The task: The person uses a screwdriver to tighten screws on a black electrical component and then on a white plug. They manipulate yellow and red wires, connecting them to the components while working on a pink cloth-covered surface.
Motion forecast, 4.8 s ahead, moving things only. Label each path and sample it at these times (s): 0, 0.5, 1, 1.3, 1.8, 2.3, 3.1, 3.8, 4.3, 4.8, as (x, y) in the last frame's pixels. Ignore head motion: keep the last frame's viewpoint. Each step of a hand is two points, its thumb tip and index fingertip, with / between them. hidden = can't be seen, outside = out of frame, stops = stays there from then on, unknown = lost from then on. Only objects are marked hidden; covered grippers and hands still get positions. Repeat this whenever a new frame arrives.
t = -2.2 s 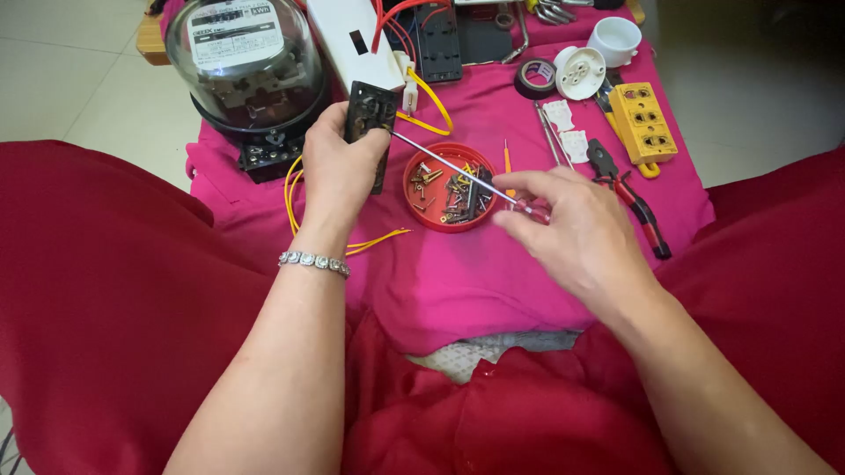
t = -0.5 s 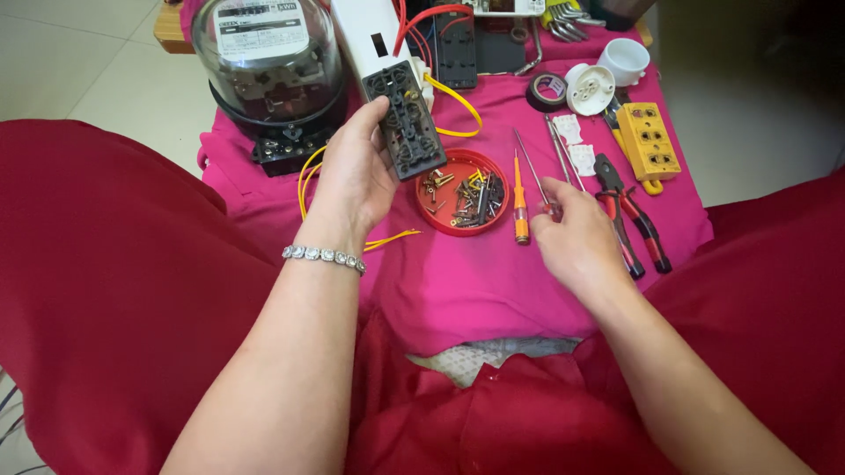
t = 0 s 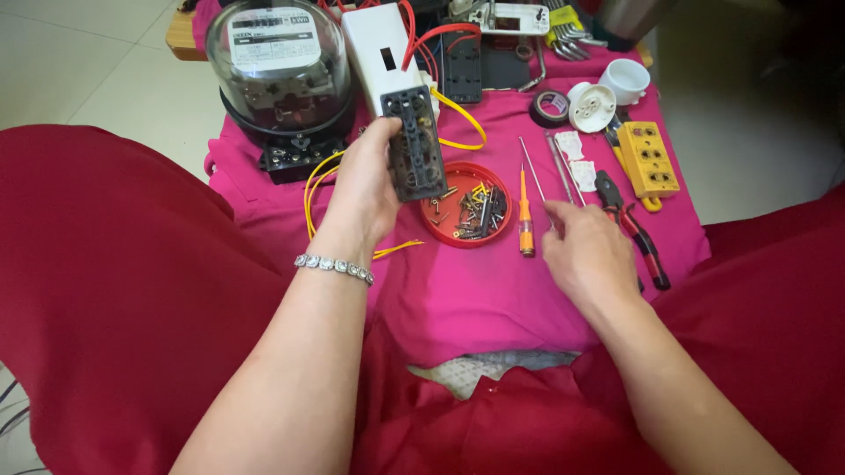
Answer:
black socket block: (415, 142) (426, 146) (430, 148) (438, 147) (446, 150) (447, 154) (446, 154) (450, 154) (457, 156) (443, 152)
small orange tester screwdriver: (524, 210) (516, 209) (516, 196) (493, 204) (497, 201) (498, 202) (501, 200) (500, 198) (496, 206) (498, 188)
left hand: (398, 116)/(404, 120) (415, 126)/(416, 125) (426, 132)/(428, 121) (438, 135)/(441, 120) (446, 139)/(447, 126) (445, 143)/(446, 131) (448, 142)/(445, 129) (449, 141)/(448, 133) (454, 144)/(454, 135) (444, 137)/(439, 132)
right hand: (553, 237)/(545, 211) (518, 200)/(524, 190) (501, 165)/(491, 154) (476, 169)/(471, 149) (483, 162)/(479, 145) (483, 168)/(478, 147) (489, 172)/(478, 146) (489, 172)/(483, 144) (493, 179)/(486, 151) (497, 162)/(483, 134)

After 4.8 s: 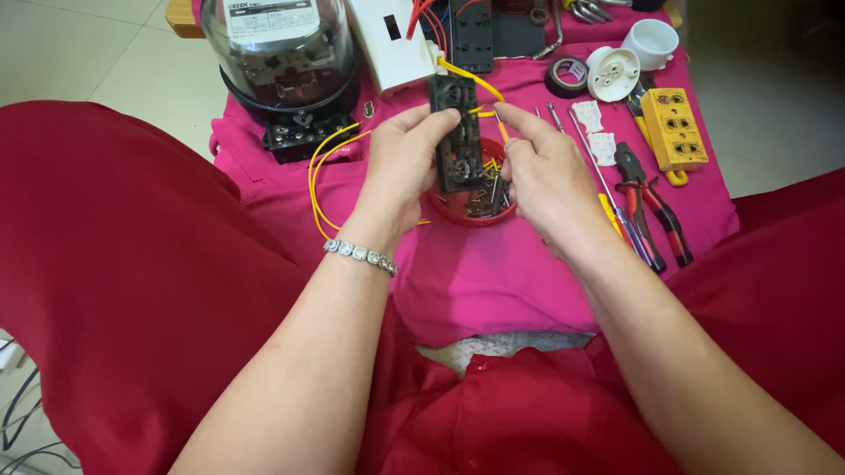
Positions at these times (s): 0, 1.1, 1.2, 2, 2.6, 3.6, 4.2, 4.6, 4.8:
black socket block: (457, 132) (433, 104) (432, 101) (436, 109) (458, 118) (464, 122) (494, 148) (488, 149) (477, 152)
small orange tester screwdriver: (516, 169) (510, 192) (513, 189) (518, 156) (504, 154) (500, 153) (533, 123) (521, 130) (516, 135)
left hand: (457, 116)/(452, 110) (428, 101)/(431, 80) (425, 97)/(430, 74) (399, 97)/(427, 94) (439, 108)/(455, 84) (419, 98)/(455, 97) (466, 97)/(490, 115) (477, 113)/(479, 118) (456, 114)/(459, 117)
right hand: (514, 141)/(499, 111) (494, 157)/(460, 129) (498, 152)/(466, 132) (510, 162)/(495, 116) (497, 151)/(478, 132) (497, 159)/(475, 133) (496, 127)/(501, 130) (494, 134)/(496, 130) (487, 140)/(489, 136)

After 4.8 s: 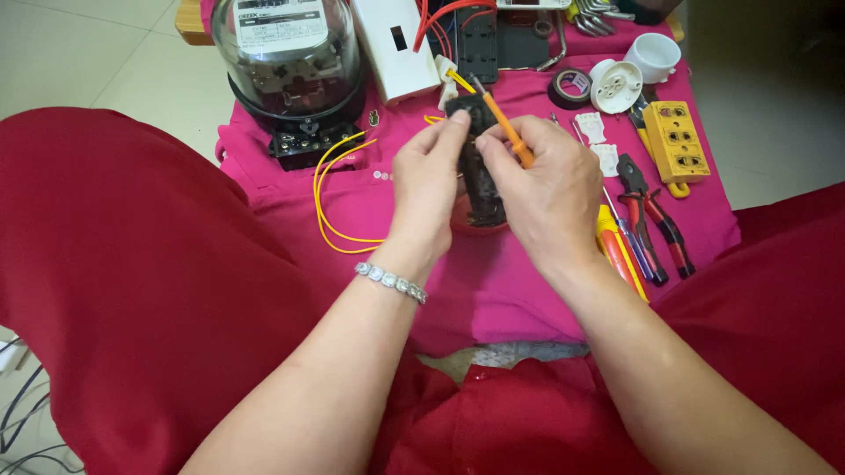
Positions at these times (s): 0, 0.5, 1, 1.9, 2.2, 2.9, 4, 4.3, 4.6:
black socket block: (478, 158) (481, 157) (485, 155) (471, 136) (473, 139) (483, 139) (483, 145) (485, 144) (479, 136)
small orange tester screwdriver: (516, 142) (514, 131) (519, 125) (553, 123) (542, 126) (549, 117) (536, 126) (537, 120) (557, 114)
left hand: (457, 120)/(459, 123) (461, 116)/(462, 116) (466, 118)/(465, 119) (443, 107)/(458, 103) (457, 107)/(457, 106) (466, 107)/(469, 107) (470, 109)/(474, 108) (467, 110)/(472, 109) (449, 108)/(464, 106)
right hand: (488, 147)/(490, 142) (480, 139)/(488, 134) (481, 137)/(486, 133) (523, 126)/(518, 136) (500, 143)/(504, 138) (519, 128)/(517, 133) (509, 133)/(509, 140) (509, 127)/(506, 140) (532, 114)/(522, 123)

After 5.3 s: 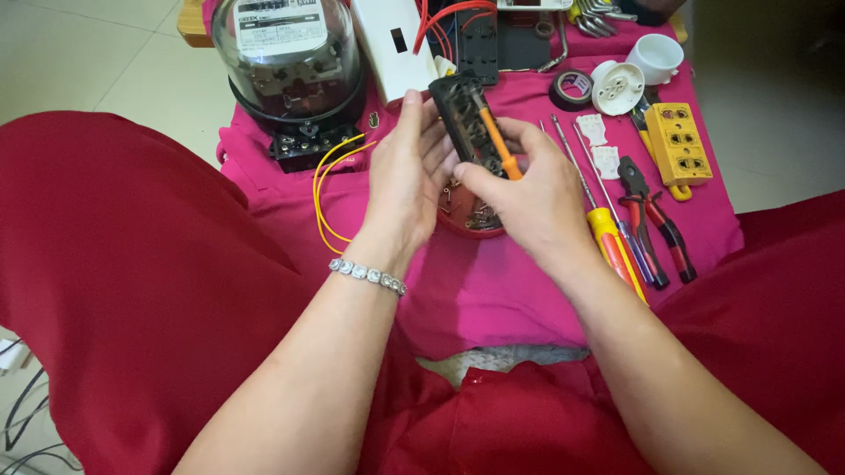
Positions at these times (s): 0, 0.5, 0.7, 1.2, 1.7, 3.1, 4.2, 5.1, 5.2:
black socket block: (471, 132) (512, 125) (520, 123) (521, 124) (494, 133) (399, 129) (407, 124) (407, 116) (405, 114)
long screwdriver with red handle: (564, 198) (564, 198) (564, 198) (564, 198) (564, 198) (574, 182) (528, 213) (523, 218) (520, 214)
small orange tester screwdriver: (504, 153) (552, 151) (558, 151) (561, 150) (539, 153) (534, 195) stops
yellow wire with white plug: (417, 121) (395, 142) (390, 141) (361, 149) (355, 140) stops
left hand: (409, 97)/(449, 103) (287, 109)/(315, 113) (295, 95)/(314, 112) (308, 116)/(179, 94) (418, 117)/(421, 96) (413, 125)/(405, 117) (416, 137)/(413, 115) (412, 137)/(414, 112) (408, 137)/(408, 113)
right hand: (465, 175)/(492, 128) (494, 148)/(517, 141) (504, 143)/(522, 140) (513, 144)/(513, 146) (487, 165)/(504, 136) (582, 190)/(571, 177) (534, 240)/(521, 207) (512, 233)/(527, 219) (528, 215)/(530, 223)

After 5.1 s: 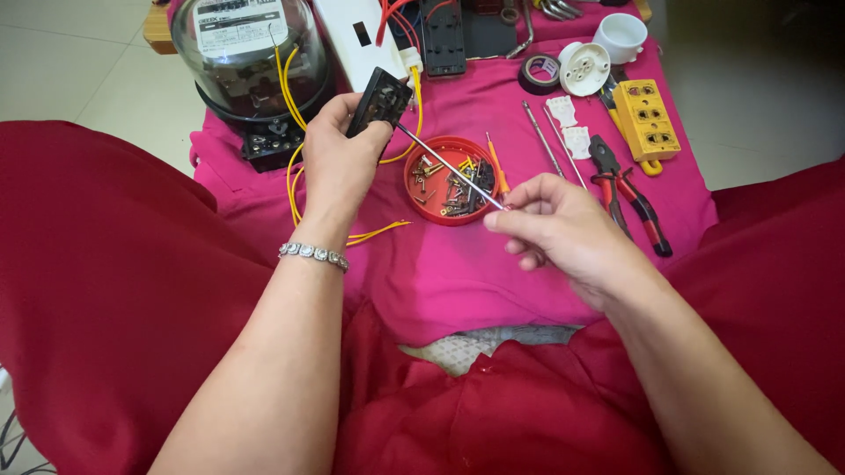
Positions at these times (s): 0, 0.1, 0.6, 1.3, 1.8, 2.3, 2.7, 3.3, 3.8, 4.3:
right hand: (487, 218)/(503, 204) (503, 200)/(507, 209) (513, 195)/(510, 221) (494, 204)/(507, 199) (500, 210)/(514, 204) (507, 206)/(518, 206) (506, 210)/(503, 197) (490, 211)/(492, 197) (500, 198)/(486, 201) (496, 208)/(488, 192)

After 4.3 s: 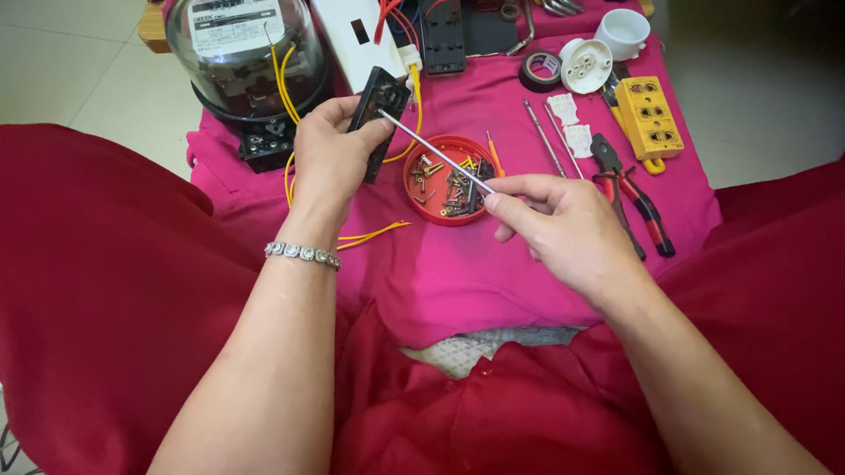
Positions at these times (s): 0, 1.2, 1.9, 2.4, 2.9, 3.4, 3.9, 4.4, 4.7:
black socket block: (379, 117) (381, 104) (383, 103) (382, 102) (385, 105) (387, 104) stops
right hand: (494, 205)/(486, 190) (500, 195)/(494, 216) (510, 188)/(500, 223) (505, 186)/(500, 214) (509, 192)/(500, 209) (509, 195)/(493, 198) (505, 196)/(488, 202) (516, 183)/(483, 196) (502, 201)/(483, 192)

